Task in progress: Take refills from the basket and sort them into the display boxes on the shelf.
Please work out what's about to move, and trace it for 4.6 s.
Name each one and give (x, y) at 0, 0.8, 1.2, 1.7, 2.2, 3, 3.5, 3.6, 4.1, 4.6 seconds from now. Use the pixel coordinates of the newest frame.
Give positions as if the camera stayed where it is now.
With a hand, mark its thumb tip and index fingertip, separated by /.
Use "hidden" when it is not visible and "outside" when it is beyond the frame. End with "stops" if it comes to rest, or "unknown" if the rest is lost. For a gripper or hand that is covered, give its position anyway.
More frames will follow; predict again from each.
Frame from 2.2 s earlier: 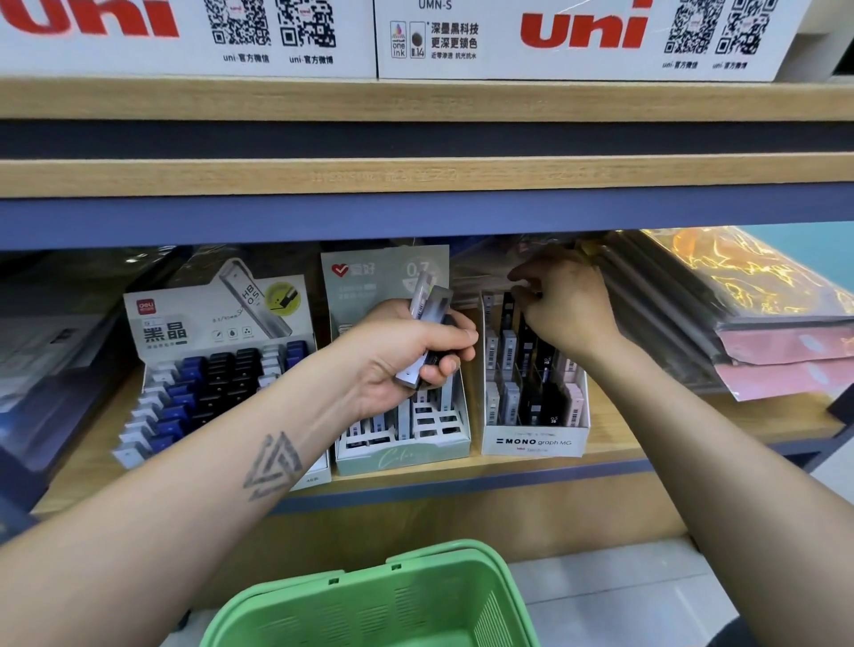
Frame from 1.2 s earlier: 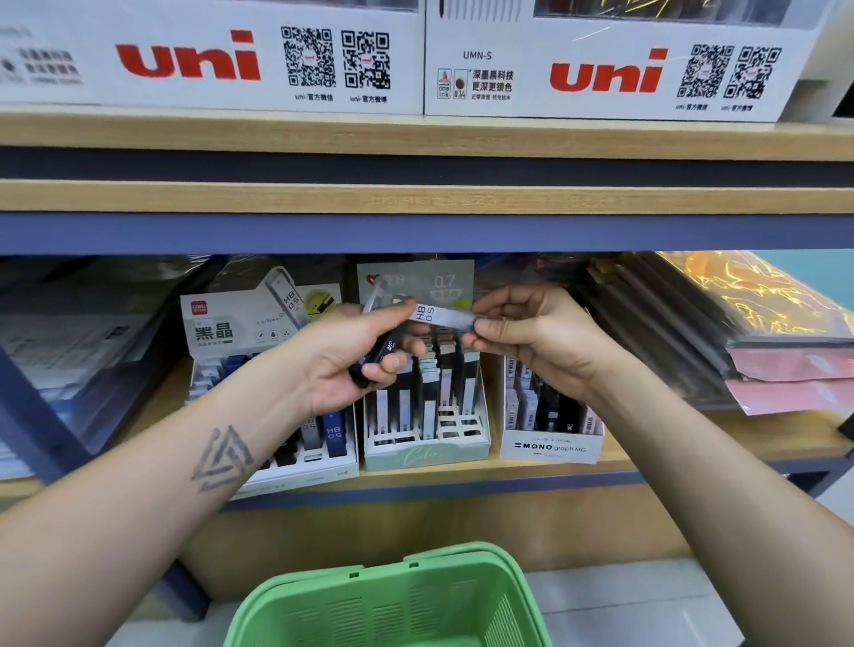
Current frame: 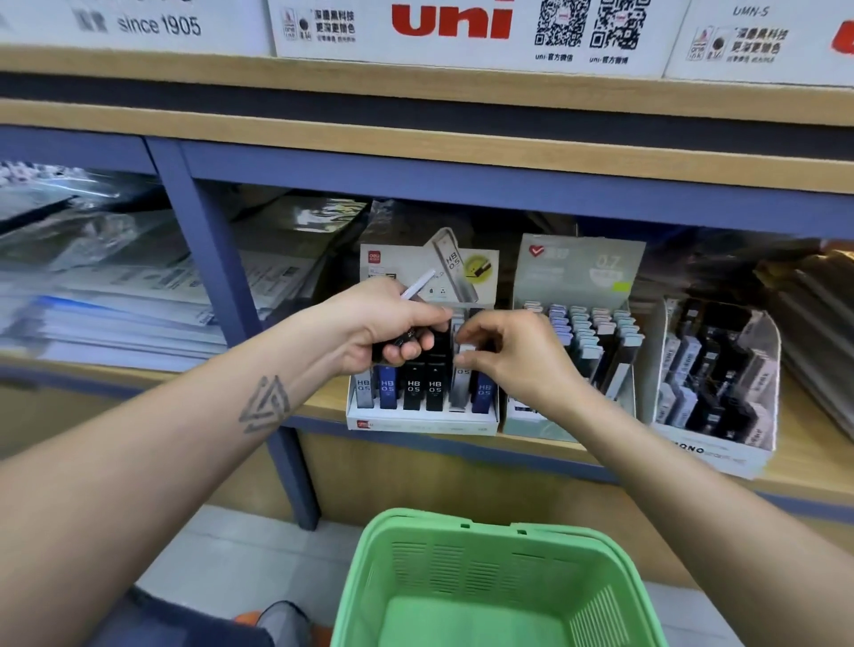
pale lilac refill case: (418, 285) (423, 290) (496, 307) (627, 306) (678, 320) (699, 300) hidden hidden hidden hidden
black MONO refill case: hidden hidden hidden hidden hidden (644, 315) (632, 319) (633, 319) (645, 325) (685, 314)
black MONO refill case: hidden hidden hidden hidden hidden (632, 318) (617, 323) (618, 325) (619, 335) (637, 309)
black MONO refill case: hidden hidden hidden hidden hidden (618, 316) (604, 321) (604, 323) (602, 334) (625, 303)
left hand: (447, 318)/(442, 332) (455, 324)/(448, 338) (517, 354)/(512, 348) (599, 311)/(596, 316) (668, 309)/(665, 318) (657, 291)/(675, 292) (644, 294)/(660, 296) (646, 296)/(659, 297) (650, 308)/(668, 317) (666, 342)/(660, 318)
right hand: (452, 361)/(455, 343) (460, 363)/(460, 361) (509, 306)/(501, 296) (651, 315)/(645, 295) (693, 332)/(683, 312) (718, 286)/(717, 278) (695, 304)/(680, 291) (700, 302)/(684, 289) (668, 301)/(664, 294) (717, 315)/(699, 290)

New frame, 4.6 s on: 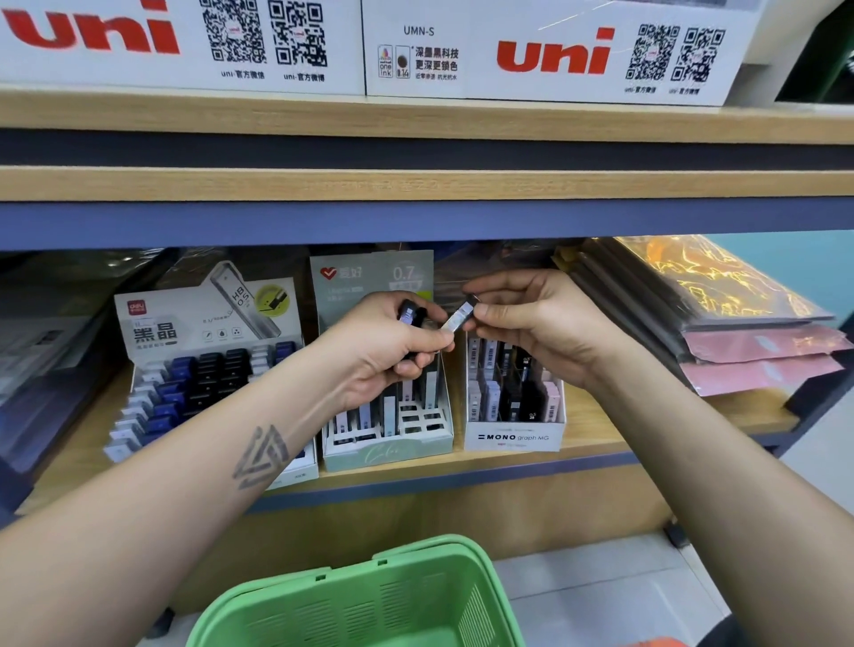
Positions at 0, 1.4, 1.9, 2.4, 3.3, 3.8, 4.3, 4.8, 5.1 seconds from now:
black MONO refill case: (458, 317) (490, 312) hidden hidden hidden hidden hidden hidden hidden
black MONO refill case: (418, 320) (413, 341) (435, 343) (448, 331) (524, 296) (523, 310) hidden hidden hidden
black MONO refill case: (406, 316) (399, 352) (417, 355) (400, 362) (421, 355) (418, 356) (439, 357) (447, 341) (453, 333)
left hand: (446, 348)/(442, 324) (432, 323)/(434, 317) (447, 335)/(465, 320) (433, 344)/(450, 338) (446, 334)/(459, 331) (449, 334)/(459, 330) (452, 355)/(471, 344) (447, 355)/(467, 343) (438, 326)/(437, 323)
right hand: (478, 315)/(466, 293) (503, 299)/(495, 294) (473, 308)/(466, 304) (467, 315)/(465, 305) (536, 280)/(530, 267) (523, 295)/(515, 287) (521, 294)/(514, 287) (462, 319)/(461, 310) (467, 348)/(469, 337)

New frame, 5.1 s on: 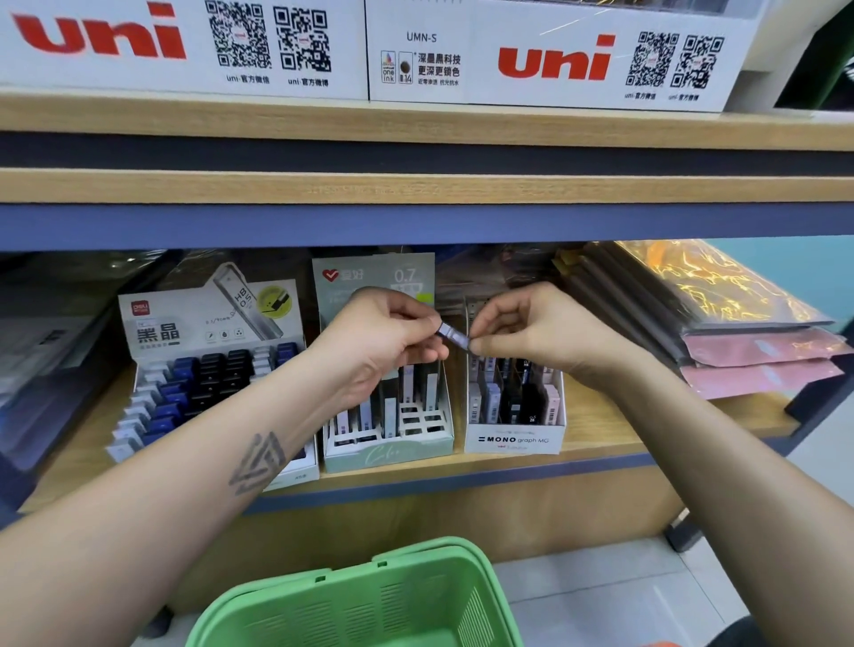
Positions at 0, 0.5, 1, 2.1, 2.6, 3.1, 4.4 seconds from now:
black MONO refill case: (454, 335) (479, 297) (519, 299) (512, 349) hidden hidden hidden
left hand: (439, 328)/(438, 325) (464, 324)/(465, 326) (470, 346)/(477, 328) (468, 384)/(470, 356) (466, 385)/(470, 357) (465, 386)/(468, 360) (336, 577)/(344, 572)
right hand: (467, 350)/(469, 339) (490, 303)/(481, 274) (534, 284)/(529, 268) (507, 333)/(517, 331) (500, 338)/(509, 332) (515, 340)/(509, 323) (401, 565)/(390, 572)

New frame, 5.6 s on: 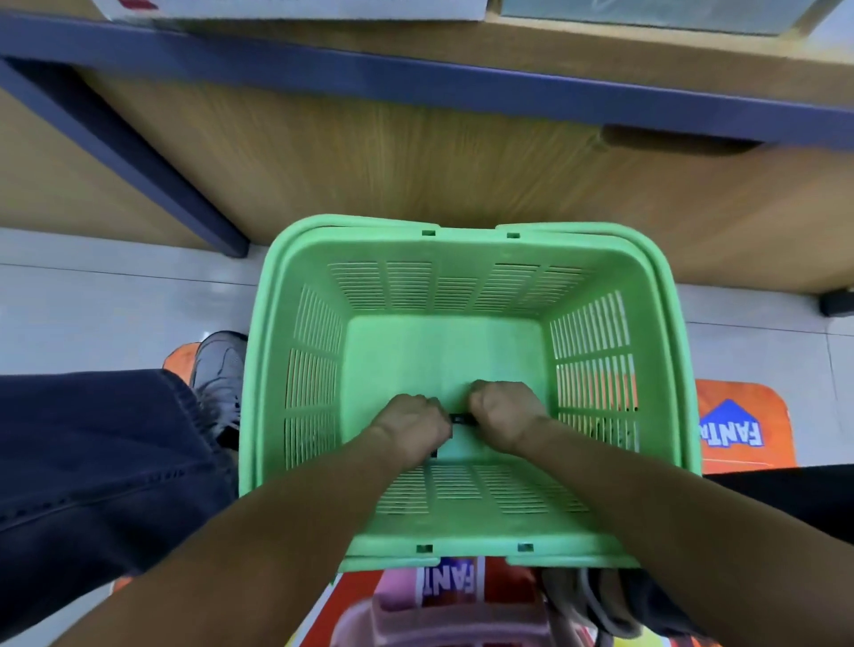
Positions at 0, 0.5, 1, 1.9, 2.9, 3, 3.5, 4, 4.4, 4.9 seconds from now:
black MONO refill case: (463, 419) (468, 412) (464, 413) outside hidden hidden hidden hidden outside outside
black MONO refill case: hidden (441, 429) (447, 413) hidden hidden hidden hidden hidden hidden hidden
left hand: (428, 437)/(434, 426) (412, 426)/(424, 414) (417, 414)/(423, 410) (776, 179)/(734, 224) unknown
right hand: (482, 410)/(481, 411) (484, 410)/(479, 406) (468, 425)/(477, 418) (782, 178)/(764, 136) unknown

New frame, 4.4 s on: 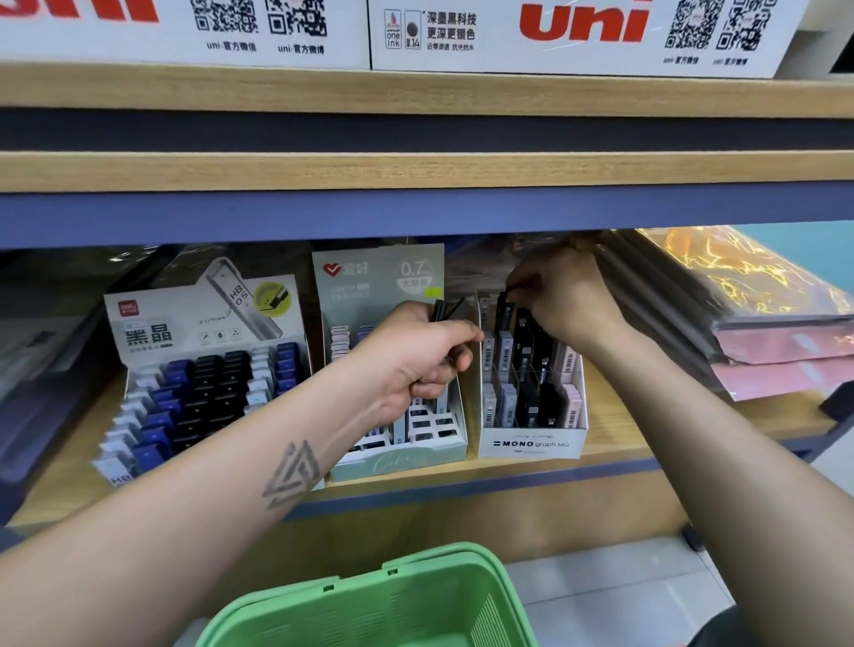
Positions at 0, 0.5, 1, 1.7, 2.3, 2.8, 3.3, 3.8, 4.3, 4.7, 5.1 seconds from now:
black MONO refill case: (454, 311) (461, 318) (488, 329) (515, 336) (500, 342) (503, 318) (578, 284) (565, 305) (561, 315) hidden hidden
black MONO refill case: (438, 312) (445, 316) (462, 358) (468, 365) (485, 364) (478, 355) hidden hidden hidden hidden hidden
left hand: (470, 335)/(471, 345) (477, 346)/(475, 351) (500, 364)/(522, 363) (502, 350)/(500, 352) (498, 341)/(530, 349) (503, 328)/(509, 333) (526, 278)/(531, 280) (527, 324)/(554, 295) (535, 327)/(541, 324) (534, 319)/(547, 312) (474, 342)/(486, 319)
right hand: (517, 287)/(509, 282) (530, 277)/(520, 278) (496, 323)/(491, 310) (537, 322)/(523, 308) (513, 325)/(510, 307) (517, 312)/(508, 289) (603, 269)/(606, 242) (573, 289)/(564, 278) (570, 304)/(550, 294) (574, 294)/(558, 282) (503, 327)/(482, 311)

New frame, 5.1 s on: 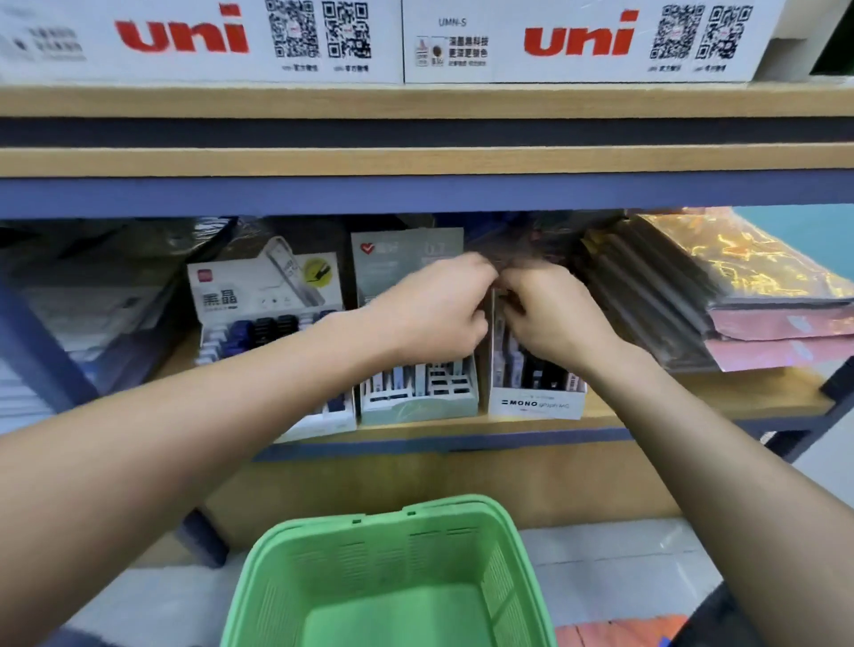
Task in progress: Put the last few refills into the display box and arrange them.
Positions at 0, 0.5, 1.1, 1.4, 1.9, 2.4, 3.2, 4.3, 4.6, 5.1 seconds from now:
long refill tube with pale blue cap: hidden outside outside outside outside outside (344, 390) (455, 333) (412, 337) (392, 349)
left hand: (481, 304)/(493, 288) (231, 538)/(242, 536) outside outside outside (158, 625)/(158, 622) (370, 360)/(391, 369) (388, 302)/(412, 287) (383, 310)/(403, 301) (355, 325)/(397, 320)
right hand: (509, 297)/(493, 284) (267, 593)/(248, 597) outside/(159, 646) (229, 587)/(224, 583) (230, 598)/(238, 581) (213, 596)/(232, 584) (383, 354)/(371, 336) (458, 299)/(460, 295) (428, 294)/(428, 290) (398, 317)/(396, 311)

